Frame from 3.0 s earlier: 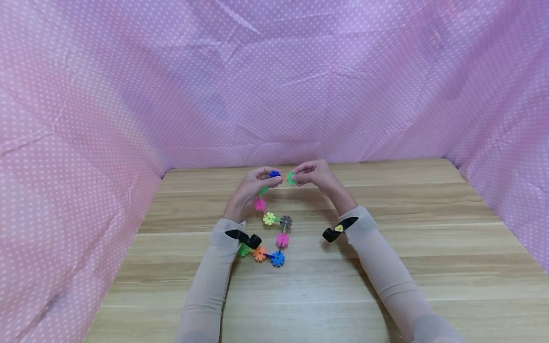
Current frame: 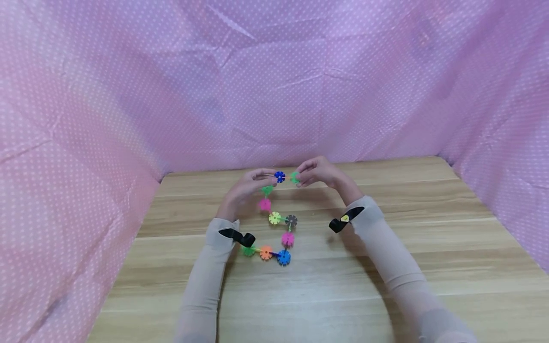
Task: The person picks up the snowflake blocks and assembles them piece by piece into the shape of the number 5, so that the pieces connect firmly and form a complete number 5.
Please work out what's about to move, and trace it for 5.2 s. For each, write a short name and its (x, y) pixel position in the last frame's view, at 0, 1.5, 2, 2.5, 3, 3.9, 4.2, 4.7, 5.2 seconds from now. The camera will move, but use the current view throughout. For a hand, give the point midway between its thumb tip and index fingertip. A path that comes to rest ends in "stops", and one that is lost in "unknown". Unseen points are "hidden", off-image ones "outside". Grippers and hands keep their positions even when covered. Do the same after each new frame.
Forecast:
multicolored snowflake block assembly: (274, 218) (292, 205) (294, 206) stops
green snowflake block: (295, 177) (317, 170) (330, 183) (338, 196) (341, 204) (337, 214) (336, 215) (335, 219) (335, 220)
left hand: (274, 178) (261, 222) (263, 203) (266, 195) (266, 200) (269, 194) (268, 192) (268, 191) (258, 198)
right hand: (294, 177) (316, 168) (330, 183) (339, 197) (340, 205) (338, 218) (337, 221) (337, 223) (339, 195)

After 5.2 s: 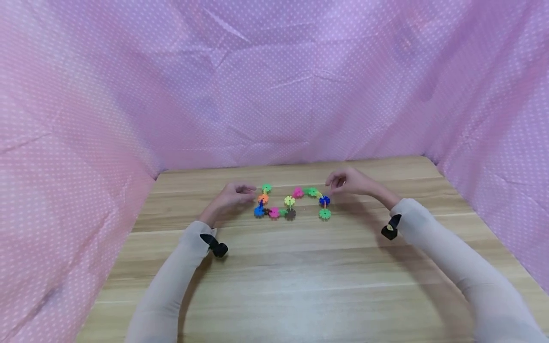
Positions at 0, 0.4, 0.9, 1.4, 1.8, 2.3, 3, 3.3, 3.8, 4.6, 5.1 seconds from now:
green snowflake block: (325, 214) (325, 214) (324, 215) (323, 217) (320, 224) (311, 230) (296, 233) (291, 234) (284, 233) (281, 232) (280, 230)
left hand: (252, 194) (250, 206) (254, 212) (253, 209) (256, 200) (260, 193) (262, 185) (263, 184) (266, 182) stops
right hand: (328, 191) (318, 189) (314, 191) (316, 193) (319, 199) (320, 208) (316, 216) (313, 219) (310, 222) stops

